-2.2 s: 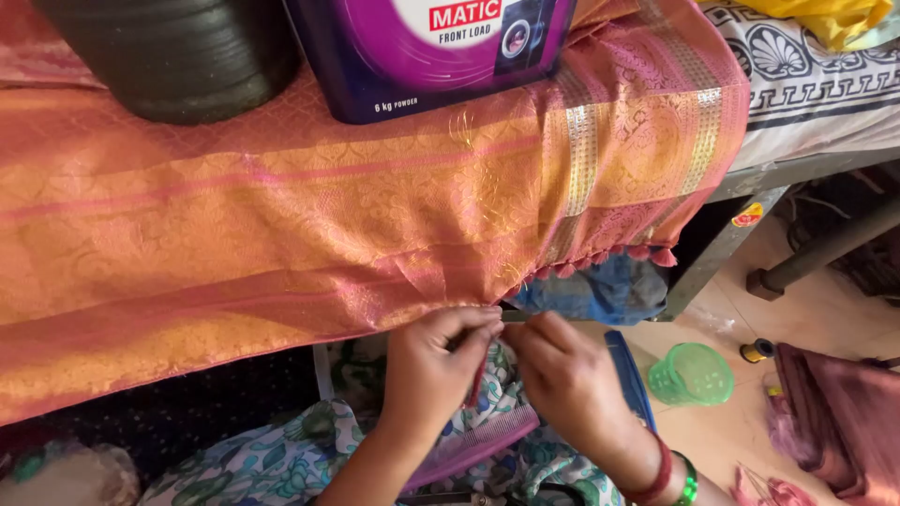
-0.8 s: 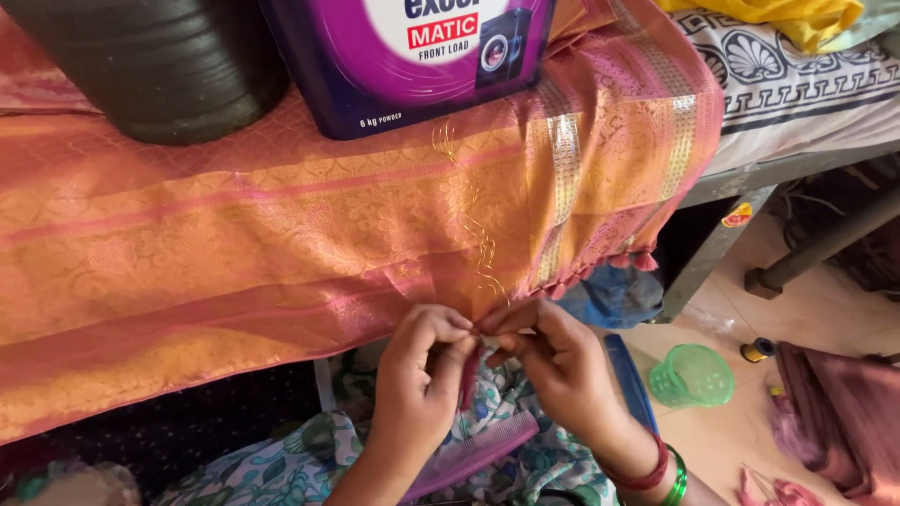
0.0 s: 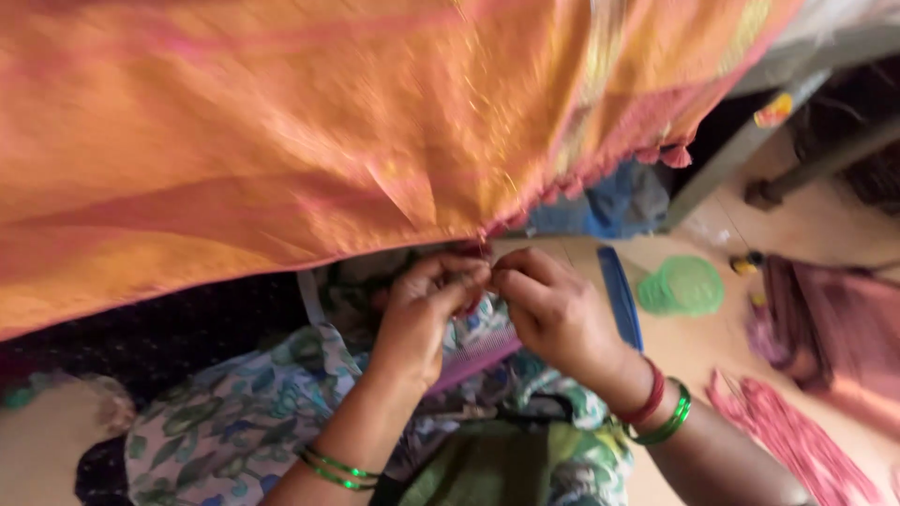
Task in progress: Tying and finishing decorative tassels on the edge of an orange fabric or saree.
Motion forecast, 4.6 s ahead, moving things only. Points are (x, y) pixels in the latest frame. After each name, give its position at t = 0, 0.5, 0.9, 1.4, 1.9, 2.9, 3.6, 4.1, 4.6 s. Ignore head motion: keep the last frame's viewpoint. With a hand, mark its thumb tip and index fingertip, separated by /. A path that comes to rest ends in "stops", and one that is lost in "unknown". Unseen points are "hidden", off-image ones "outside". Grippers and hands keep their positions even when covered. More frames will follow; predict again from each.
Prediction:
black-handled scissors: (499, 413) (514, 408) (554, 384) (622, 346) (654, 306) (589, 240) (528, 424) stops
dark pink thread bundle: (475, 278) (473, 269) (465, 285) (477, 308) (474, 295) (472, 290) (430, 292) (418, 301) (424, 296)
orange silk saree: (352, 126) (378, 128) (340, 110) (333, 106) (328, 119) (307, 118) (327, 124) stops
left hand: (476, 273)/(479, 268) (468, 263)/(466, 260) (469, 240)/(468, 239) (461, 258)/(465, 259) (486, 230)/(499, 223) (474, 240)/(486, 244) (417, 242)/(432, 239) (395, 258)/(388, 254) (481, 313)/(477, 315)
right hand: (509, 291)/(496, 287) (587, 451)/(568, 419) unknown

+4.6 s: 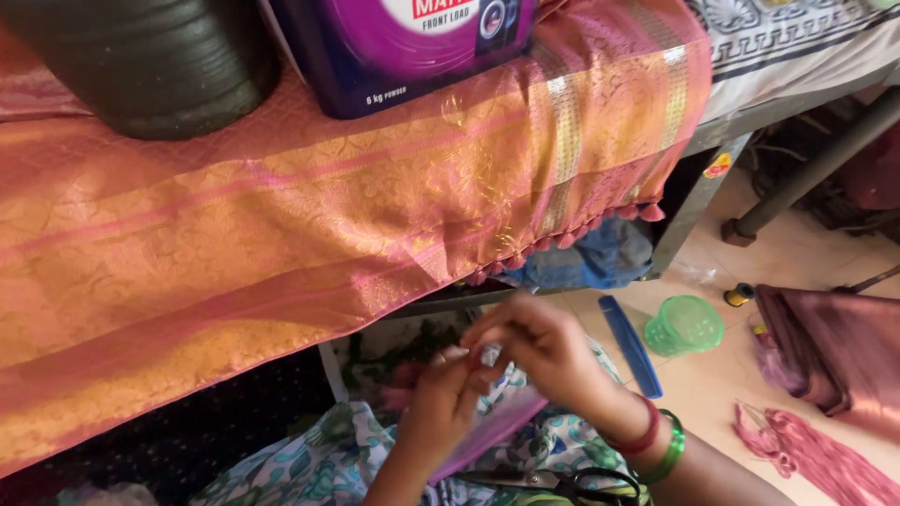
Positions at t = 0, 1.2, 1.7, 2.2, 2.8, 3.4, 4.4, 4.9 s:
dark pink thread bundle: (429, 368) (507, 366) (502, 369) (489, 359) (467, 336) (487, 344) (560, 230) (596, 290)
orange silk saree: (330, 225) (330, 240) (327, 245) (301, 251) (240, 272) (314, 255) (319, 250) (337, 246)
left hand: (484, 378)/(481, 380) (482, 327)/(477, 305) (484, 336)/(487, 317) (473, 316)/(499, 322) (474, 301)/(490, 302) (475, 315)/(492, 313) (468, 309)/(484, 295) (475, 330)/(483, 311)
right hand: (500, 332)/(494, 332) (520, 330)/(512, 331) (516, 330)/(507, 332) (499, 339)/(498, 330) (483, 330)/(479, 334) (525, 284)/(529, 283) (756, 117)/(713, 122) unknown

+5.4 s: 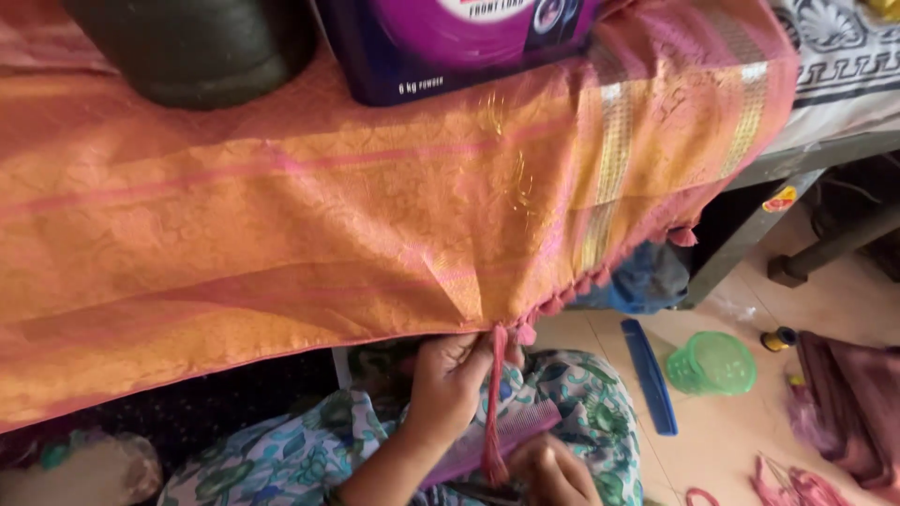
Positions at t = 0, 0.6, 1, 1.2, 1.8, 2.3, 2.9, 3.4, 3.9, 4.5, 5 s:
purple comb: (499, 437) (499, 437) (499, 437) (477, 459) (606, 343) (602, 378) (496, 493) (511, 479) stops
dark pink thread bundle: (495, 401) (492, 348) (502, 354) (489, 352) (492, 367) (504, 345) (519, 352) (501, 384) (509, 337) (513, 384) (505, 364)
thin gold thread: hidden hidden hidden hidden hidden hidden hidden hidden hidden (526, 214) (570, 240)
orange silk saree: (373, 225) (345, 217) (374, 206) (377, 221) (355, 200) (340, 203) (353, 218) (347, 216) (348, 206) (346, 216) (346, 219)
left hand: (501, 337)/(520, 327) (483, 341)/(481, 325) (504, 309)/(517, 314) (511, 304)/(520, 298) (511, 303)/(522, 318) (513, 307)/(520, 312) (519, 337)/(533, 353) (505, 343)/(503, 329) (514, 329)/(512, 325) (519, 325)/(528, 335) (520, 321)/(533, 327)

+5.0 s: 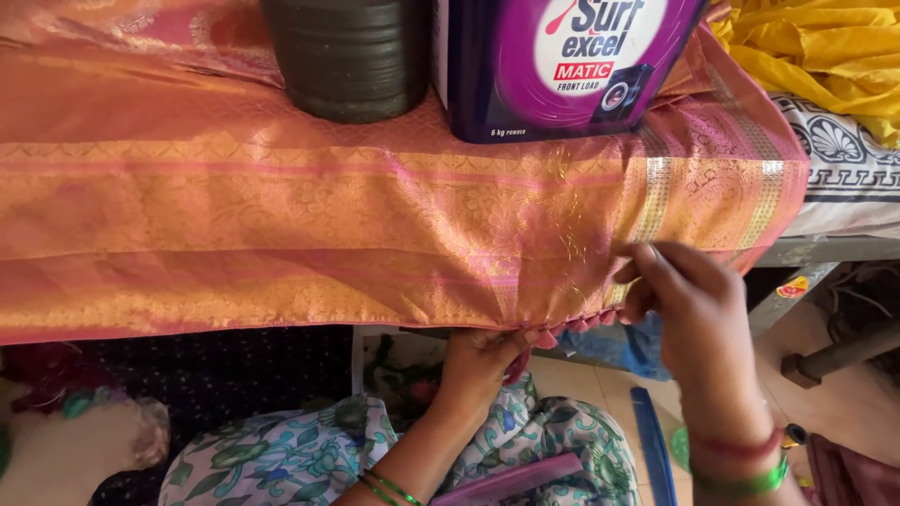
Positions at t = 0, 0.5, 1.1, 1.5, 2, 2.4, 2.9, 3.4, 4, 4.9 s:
dark pink thread bundle: (517, 365) (516, 363) (521, 364) (521, 373) (519, 372) (529, 366) (528, 365) (524, 381) (527, 367) (512, 328)
thin gold thread: (584, 267) (569, 288) (580, 350) (546, 367) (568, 375) (576, 367) (602, 361) (532, 364) (535, 383) (499, 305)
orange silk saree: (401, 225) (392, 223) (407, 226) (409, 226) (411, 227) (419, 229) (425, 230) (419, 232) (429, 231) (383, 206)
left hand: (535, 330)/(545, 337) (531, 329)/(533, 345) (517, 321)/(525, 327) (530, 329)/(536, 343) (525, 326)/(530, 336) (524, 326)/(528, 333) (534, 333)/(532, 349) (537, 345)/(538, 356) (536, 333)/(542, 344) (509, 327)/(519, 321)
right hand: (650, 250)/(634, 251) (597, 272)/(589, 271) (700, 379)/(682, 378) (578, 373)/(566, 370) (612, 406)/(603, 413) (680, 423)/(667, 430) (804, 426)/(788, 417) (542, 420)/(530, 357) (539, 396)/(542, 373) (494, 309)/(470, 296)

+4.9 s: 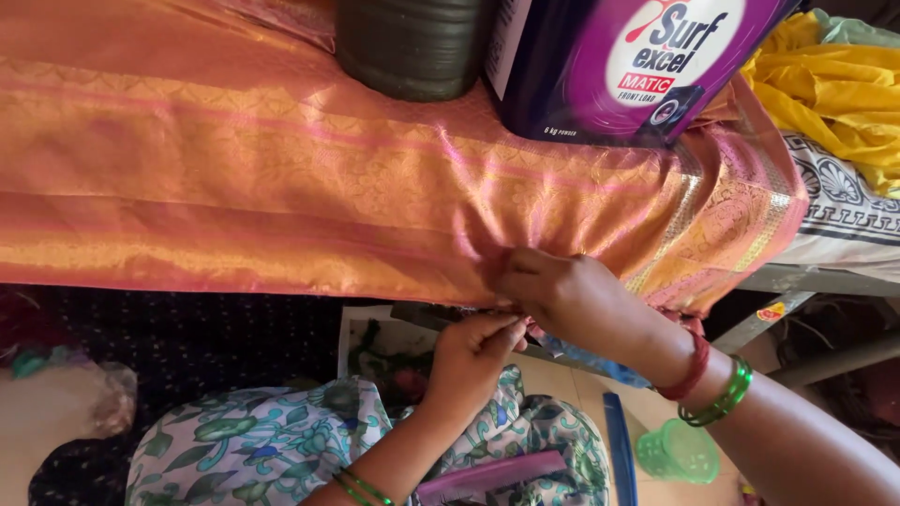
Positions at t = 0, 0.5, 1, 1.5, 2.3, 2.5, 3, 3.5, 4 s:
dark pink thread bundle: (523, 330) (528, 343) (530, 347) (530, 343) (529, 336) (529, 334) (528, 331) (521, 340) (513, 364)
thin gold thread: (509, 306) (544, 324) (547, 346) (547, 340) (547, 330) (546, 328) (543, 322) (533, 323) (527, 330)
orange silk saree: (408, 197) (412, 201) (427, 220) (431, 209) (428, 214) (423, 209) (424, 213) (434, 218) (440, 223)
left hand: (522, 328)/(530, 324) (529, 334)/(533, 337) (530, 344)/(531, 346) (532, 334)/(533, 324) (531, 333)/(529, 329) (530, 328)/(525, 328) (529, 330)/(529, 334) (525, 341)/(516, 340) (528, 337)/(514, 320)
right hand: (517, 309)/(496, 294) (545, 310)/(540, 288) (585, 363)/(569, 348) (538, 314)/(518, 299) (572, 354)/(557, 337) (541, 322)/(515, 302) (556, 320)/(554, 312) (535, 328)/(527, 331) (538, 333)/(533, 335)

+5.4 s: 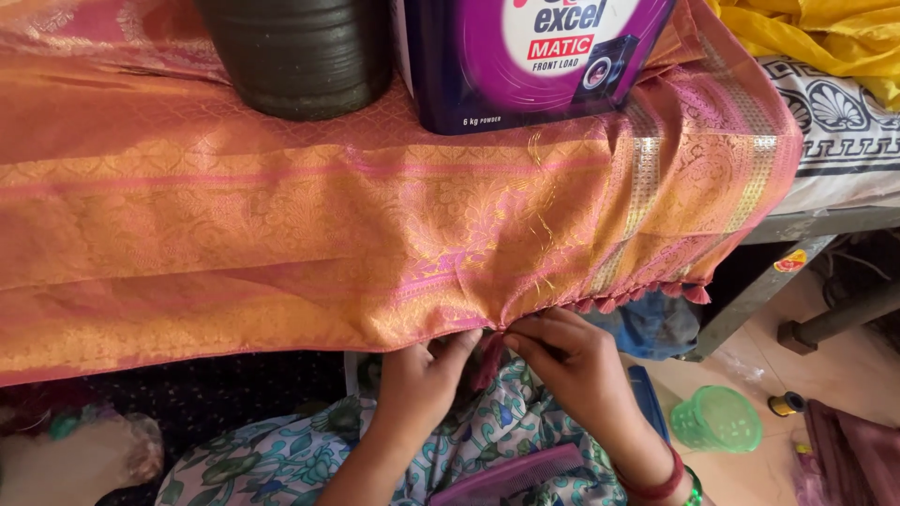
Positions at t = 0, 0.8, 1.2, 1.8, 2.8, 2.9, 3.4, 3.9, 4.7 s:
dark pink thread bundle: (489, 361) (509, 342) (519, 359) (515, 376) (524, 383) (514, 382) (511, 357) (509, 361) (506, 367)
thin gold thread: (499, 332) (526, 339) (526, 357) (512, 351) (525, 359) (521, 358) (517, 349) (512, 345) (503, 337)
left hand: (475, 331)/(472, 320) (499, 355)/(504, 343) (526, 374)/(529, 360) (514, 368)/(509, 371) (515, 373)/(510, 377) (514, 375)/(511, 377) (516, 374)/(511, 363) (492, 361)/(515, 324) (476, 353)/(485, 329)
right hand: (512, 343)/(515, 331) (552, 363)/(544, 343) (568, 396)/(546, 368) (531, 369)/(531, 344) (552, 357)/(552, 339) (539, 372)/(538, 351) (535, 339)/(544, 335) (533, 350)/(531, 342) (539, 348)/(527, 330)

